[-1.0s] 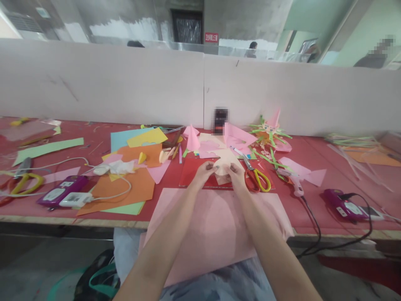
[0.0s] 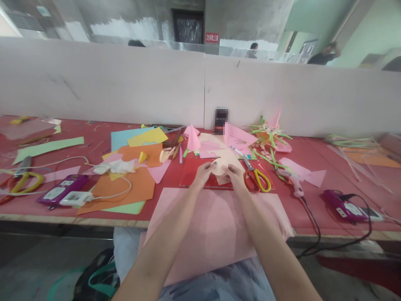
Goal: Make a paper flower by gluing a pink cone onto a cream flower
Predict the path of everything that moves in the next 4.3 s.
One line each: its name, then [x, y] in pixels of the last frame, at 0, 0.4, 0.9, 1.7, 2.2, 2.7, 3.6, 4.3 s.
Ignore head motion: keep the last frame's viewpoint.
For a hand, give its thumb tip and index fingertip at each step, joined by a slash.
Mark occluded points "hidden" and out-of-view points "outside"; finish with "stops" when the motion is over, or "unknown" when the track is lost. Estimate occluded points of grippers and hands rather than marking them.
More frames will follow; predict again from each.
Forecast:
left hand: [216, 163]/[213, 170] [216, 163]/[210, 171] [221, 168]/[220, 167] [221, 169]/[219, 169] [215, 163]/[216, 166] [221, 168]/[219, 167] [218, 165]/[215, 156] [221, 169]/[220, 171]

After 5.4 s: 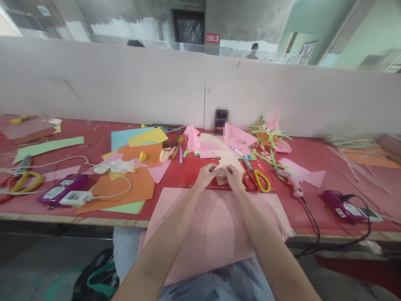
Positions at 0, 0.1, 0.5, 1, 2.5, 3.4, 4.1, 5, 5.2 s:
left hand: [220, 169]/[219, 171] [221, 171]/[219, 172] [218, 166]/[214, 171] [218, 168]/[217, 167] [213, 162]/[214, 166] [213, 164]/[215, 166] stops

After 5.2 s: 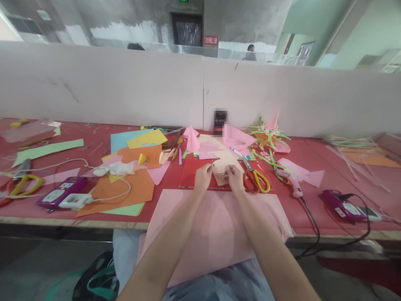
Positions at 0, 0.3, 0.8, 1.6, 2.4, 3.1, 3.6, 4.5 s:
cream paper circle: [219, 167] [217, 166] [172, 171] stops
cream paper flower cutout: hidden hidden hidden [231, 176] [231, 174] [225, 169] [220, 174] [217, 173]
left hand: [212, 166]/[214, 171] [212, 164]/[211, 166] [189, 158]/[186, 155] [228, 183]/[233, 177] [229, 184]/[236, 182] [214, 164]/[214, 162] [217, 167]/[217, 165] [207, 158]/[215, 163]
right hand: [226, 166]/[226, 168] [229, 165]/[228, 166] [229, 165]/[227, 165] [252, 164]/[250, 174] [247, 163]/[247, 173] [244, 162]/[242, 164] [233, 162]/[229, 169] [226, 165]/[225, 170]

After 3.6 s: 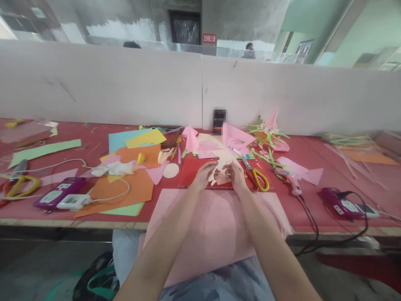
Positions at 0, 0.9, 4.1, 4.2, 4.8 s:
left hand: [217, 166]/[216, 164] [206, 158]/[215, 162] [221, 171]/[220, 175] stops
right hand: [232, 161]/[228, 168] [225, 165]/[224, 169] [222, 167]/[224, 171] stops

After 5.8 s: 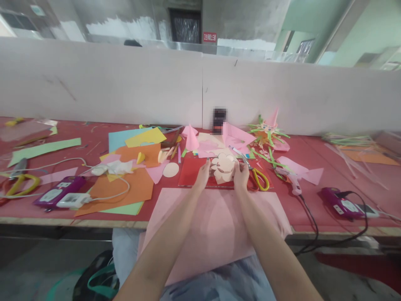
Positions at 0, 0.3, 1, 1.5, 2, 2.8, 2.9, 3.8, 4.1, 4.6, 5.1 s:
left hand: [209, 158]/[219, 166] [217, 162]/[221, 168] [216, 165]/[220, 168] [212, 162]/[214, 164] [217, 165]/[217, 166] [218, 166]/[216, 169] [218, 166]/[215, 169] [220, 169]/[221, 170] stops
right hand: [238, 162]/[236, 162] [238, 162]/[238, 163] [234, 161]/[230, 163] [222, 166]/[221, 166] [225, 164]/[225, 164] [228, 163]/[223, 165] [223, 165]/[221, 168] [221, 166]/[224, 171] [221, 167]/[224, 172] [222, 166]/[222, 165] [223, 166]/[223, 165]

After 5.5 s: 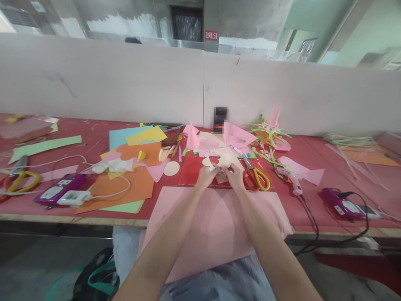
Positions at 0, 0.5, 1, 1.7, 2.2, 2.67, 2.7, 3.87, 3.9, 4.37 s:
cream paper flower cutout: [216, 161] [216, 160] [216, 160] [216, 161] [218, 160] [221, 163] [221, 163] [225, 160] [225, 160] [229, 158]
left hand: [220, 169]/[220, 170] [220, 169]/[221, 168] [219, 169]/[220, 168] [218, 169]/[220, 168] [217, 168]/[220, 169] [225, 174]/[224, 177] [225, 173]/[224, 177] [213, 165]/[216, 163] [213, 165]/[216, 163] [207, 155]/[208, 150]
right hand: [223, 165]/[227, 172] [223, 165]/[228, 172] [221, 166]/[229, 173] [223, 165]/[229, 172] [224, 165]/[230, 172] [232, 161]/[228, 162] [233, 161]/[229, 161] [233, 161]/[232, 163] stops

